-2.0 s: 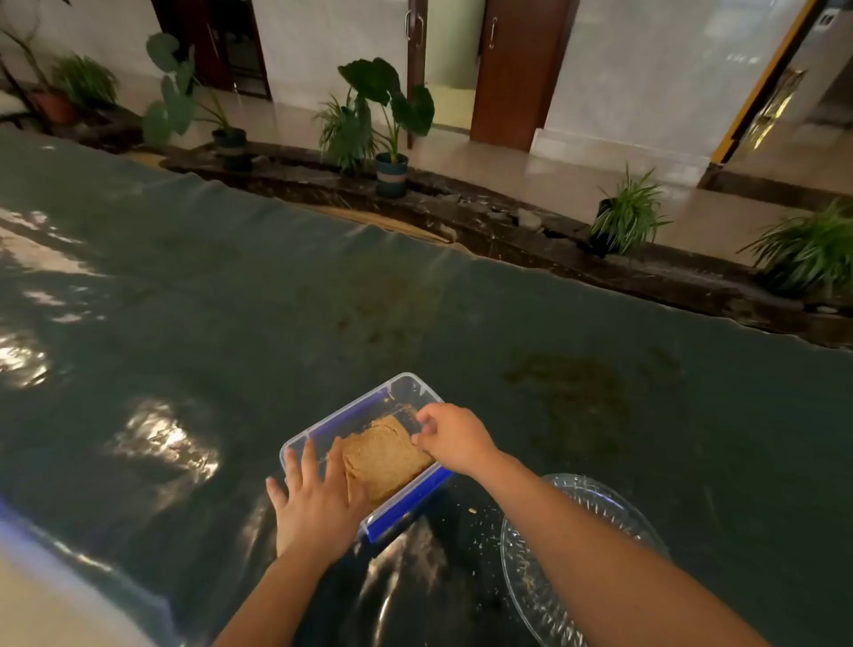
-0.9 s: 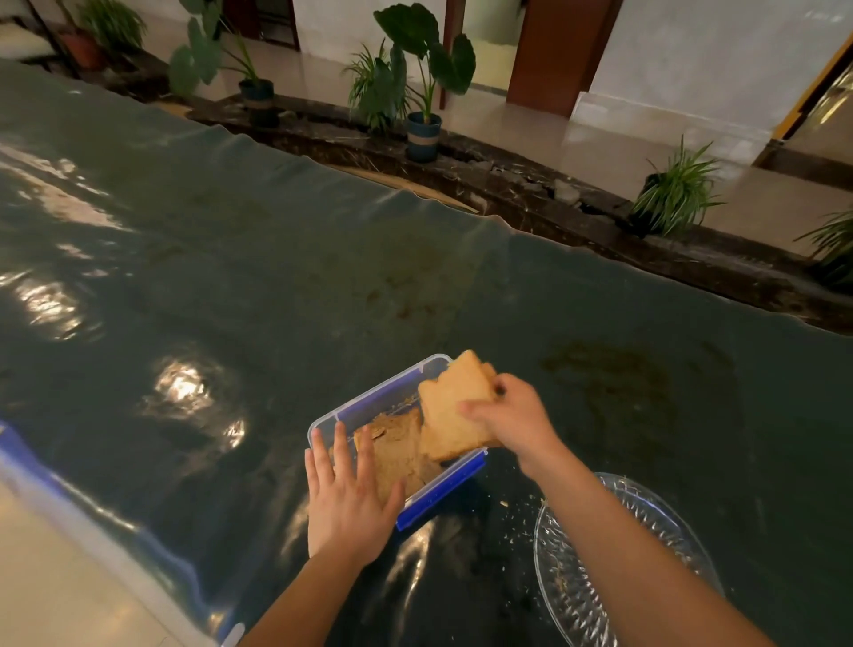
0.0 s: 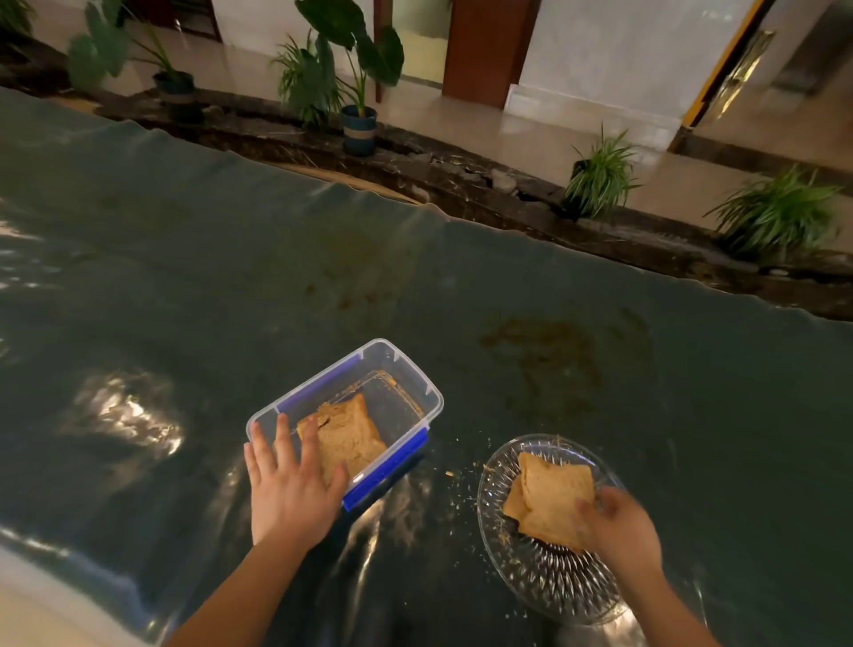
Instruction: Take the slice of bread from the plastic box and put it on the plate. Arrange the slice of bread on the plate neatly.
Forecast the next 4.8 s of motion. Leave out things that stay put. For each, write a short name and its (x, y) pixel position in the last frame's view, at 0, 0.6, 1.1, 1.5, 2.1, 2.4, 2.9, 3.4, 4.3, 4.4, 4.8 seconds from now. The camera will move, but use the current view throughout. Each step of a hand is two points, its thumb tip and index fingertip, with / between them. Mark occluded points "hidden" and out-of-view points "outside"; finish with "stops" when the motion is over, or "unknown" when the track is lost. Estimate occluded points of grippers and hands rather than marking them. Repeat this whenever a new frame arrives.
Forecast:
stacked pair of toast slices: (552, 500) (564, 480) stops
cracked toast slice: (344, 435) (344, 435) (329, 441) (350, 416) (496, 432) (572, 520) (574, 553) (578, 544) (591, 538) (591, 545) (580, 560)
left hand: (342, 458)/(306, 417) (340, 456)/(305, 418) (343, 461)/(305, 425) (346, 455)/(308, 417) (342, 455)/(309, 417) (362, 456)/(335, 421) (522, 518)/(518, 487) (542, 480)/(547, 480) (572, 508)/(569, 493) (571, 509)/(569, 491) (557, 521)/(565, 527)
right hand: (581, 507)/(586, 502) (347, 392)/(358, 380) (329, 449)/(356, 417) (349, 404)/(363, 394) (506, 429)/(517, 418) (579, 515)/(589, 498) (592, 532)/(603, 533) (580, 488)/(583, 490) (590, 502)/(606, 489) (591, 506)/(607, 495) (595, 504)/(605, 506)

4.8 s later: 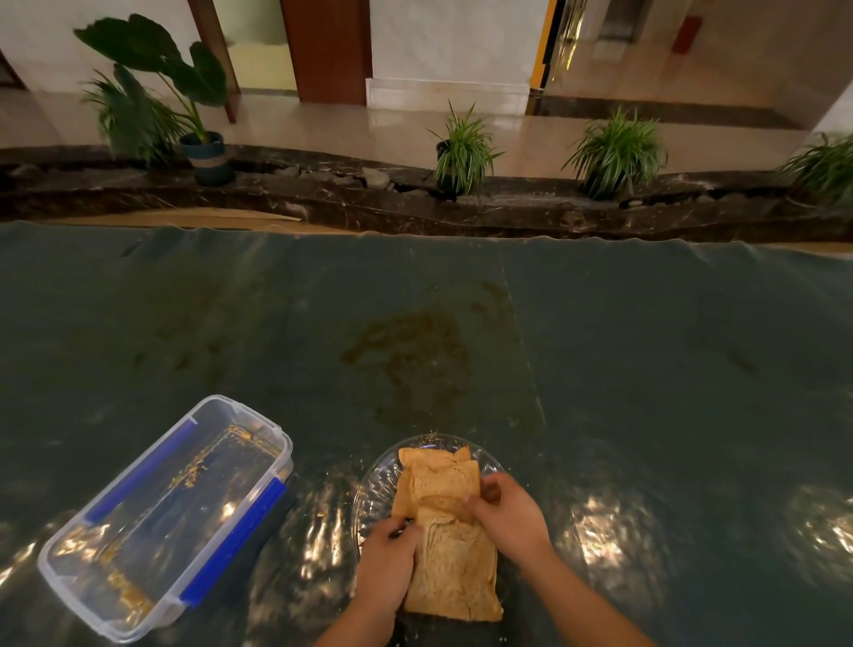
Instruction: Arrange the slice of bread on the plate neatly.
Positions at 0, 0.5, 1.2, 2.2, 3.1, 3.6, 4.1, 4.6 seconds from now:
stacked pair of toast slices: (436, 475) (436, 475) (435, 477) (443, 497) stops
cracked toast slice: (452, 559) (450, 583) (449, 580) (461, 597) (458, 609) (459, 614) (453, 566) (472, 539)
left hand: (422, 528)/(433, 531) (429, 534)/(434, 530) (419, 516)/(424, 525) (431, 593)/(423, 551) (436, 601)/(424, 567) (408, 593)/(417, 602) (415, 555)/(421, 546) (393, 529)/(397, 511)
right hand: (463, 493)/(475, 491) (459, 510)/(469, 503) (472, 486)/(470, 474) (466, 556)/(471, 530) (465, 565)/(472, 530) (463, 608)/(496, 553) (469, 565)/(479, 528) (497, 529)/(488, 500)

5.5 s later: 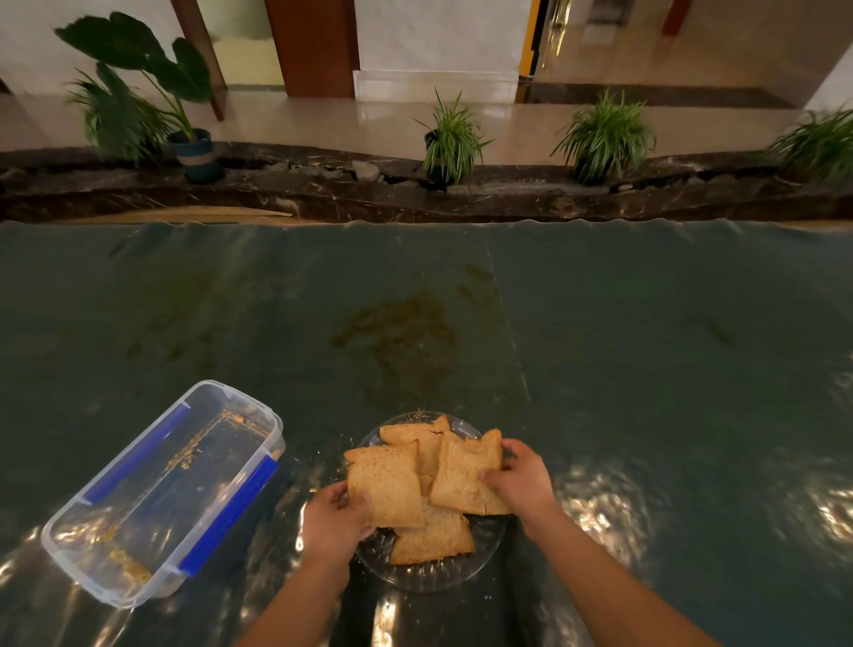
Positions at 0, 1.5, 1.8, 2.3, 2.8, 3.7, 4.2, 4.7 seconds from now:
left hand: (367, 497)/(351, 484) (406, 554)/(410, 540) (376, 510)/(354, 486) (370, 506)/(359, 477) (377, 512)/(359, 480) (383, 492)/(359, 462) (373, 507)/(352, 469) (375, 505)/(352, 465)
right hand: (480, 475)/(493, 444) (468, 543)/(462, 536) (485, 487)/(490, 475) (473, 491)/(476, 469) (469, 431)/(440, 410) (494, 464)/(491, 450) (484, 502)/(489, 474) (474, 499)/(496, 462)

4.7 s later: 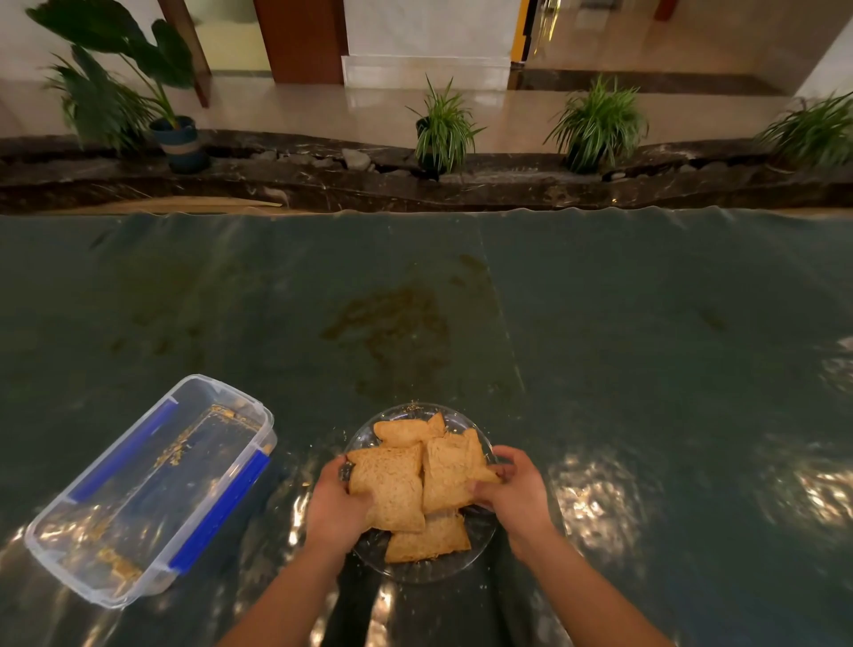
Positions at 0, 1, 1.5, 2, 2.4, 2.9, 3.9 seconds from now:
left hand: (370, 497)/(345, 459) (374, 506)/(350, 467) (372, 496)/(357, 453) (389, 529)/(362, 467) (389, 524)/(363, 469) (376, 530)/(362, 475) (363, 517)/(360, 499)
right hand: (469, 490)/(491, 453) (478, 494)/(482, 465) (474, 472)/(472, 445) (485, 506)/(481, 475) (486, 511)/(480, 476) (490, 511)/(483, 475) (507, 521)/(496, 494)

